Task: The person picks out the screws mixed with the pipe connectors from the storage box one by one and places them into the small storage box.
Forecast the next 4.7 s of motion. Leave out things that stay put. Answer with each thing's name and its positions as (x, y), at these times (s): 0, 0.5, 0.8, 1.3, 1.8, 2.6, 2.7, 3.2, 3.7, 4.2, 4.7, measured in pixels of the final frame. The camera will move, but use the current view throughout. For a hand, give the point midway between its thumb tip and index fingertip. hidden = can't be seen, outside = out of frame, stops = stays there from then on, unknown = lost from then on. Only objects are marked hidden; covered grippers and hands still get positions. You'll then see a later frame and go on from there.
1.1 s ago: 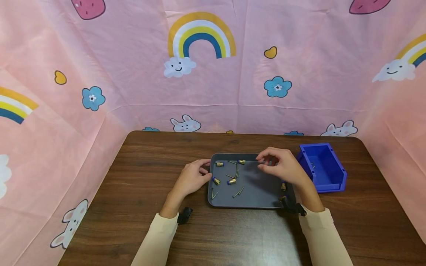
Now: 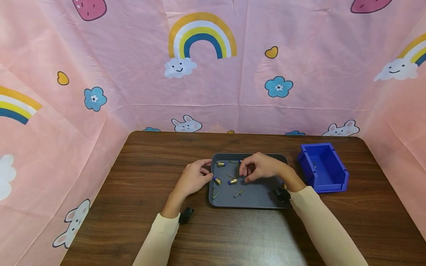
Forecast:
thin brass screw: (242, 190) (242, 190) (242, 190) (242, 191) (242, 190) (244, 180) (244, 179) (252, 171) (261, 165) (274, 162) (286, 161)
right hand: (237, 178) (236, 185) (237, 188) (238, 189) (239, 186) (242, 178) (243, 177) (250, 171) (259, 166) (272, 164) (284, 163)

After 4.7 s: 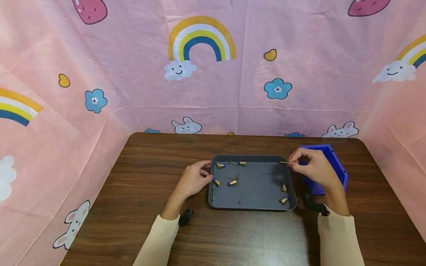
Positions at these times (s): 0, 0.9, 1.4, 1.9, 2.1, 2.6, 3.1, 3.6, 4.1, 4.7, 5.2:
thin brass screw: (285, 163) (313, 158) (327, 158) (325, 159) (324, 159) (322, 161) hidden hidden hidden hidden hidden
right hand: (283, 164) (311, 161) (327, 162) (325, 160) (325, 160) (323, 160) (322, 160) (319, 156) (302, 155) (281, 157) (268, 160)

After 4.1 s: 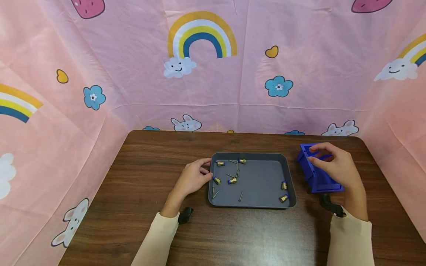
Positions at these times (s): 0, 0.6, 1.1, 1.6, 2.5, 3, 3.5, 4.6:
right hand: (302, 153) (281, 155) (269, 159) (259, 162) (237, 171) (234, 182) (234, 189) (235, 194)

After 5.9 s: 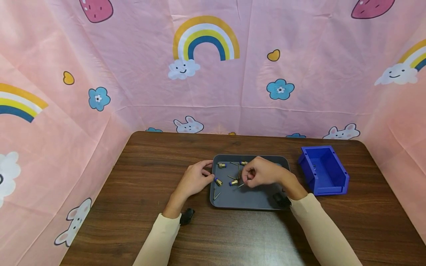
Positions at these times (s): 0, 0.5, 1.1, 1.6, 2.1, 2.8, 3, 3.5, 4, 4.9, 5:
thin brass screw: (240, 186) (248, 178) (260, 166) (273, 161) (290, 155) (317, 153) (322, 154) (323, 157) (322, 159) hidden hidden
right hand: (241, 183) (246, 177) (258, 167) (272, 162) (288, 157) (316, 155) (321, 156) (321, 156) (320, 155) (307, 151) (302, 150)

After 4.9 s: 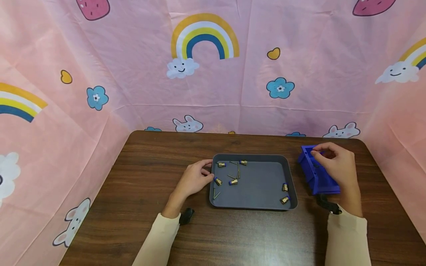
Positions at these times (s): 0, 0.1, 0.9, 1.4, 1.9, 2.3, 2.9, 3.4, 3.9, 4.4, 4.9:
right hand: (307, 150) (302, 150) (279, 153) (268, 154) (258, 153) (247, 156) (235, 166) (235, 171) stops

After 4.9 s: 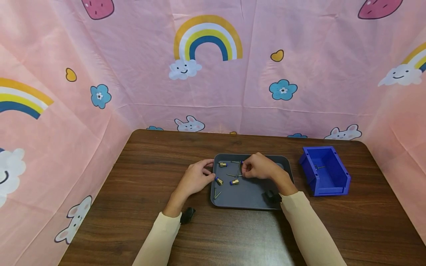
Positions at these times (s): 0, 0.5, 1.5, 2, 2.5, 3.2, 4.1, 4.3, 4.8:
thin brass screw: (240, 175) (242, 172) (254, 167) (266, 165) (273, 165) (290, 161) (320, 157) (324, 157) (324, 156)
right hand: (237, 175) (240, 172) (252, 168) (262, 166) (269, 166) (286, 161) (317, 159) (321, 159) (323, 159)

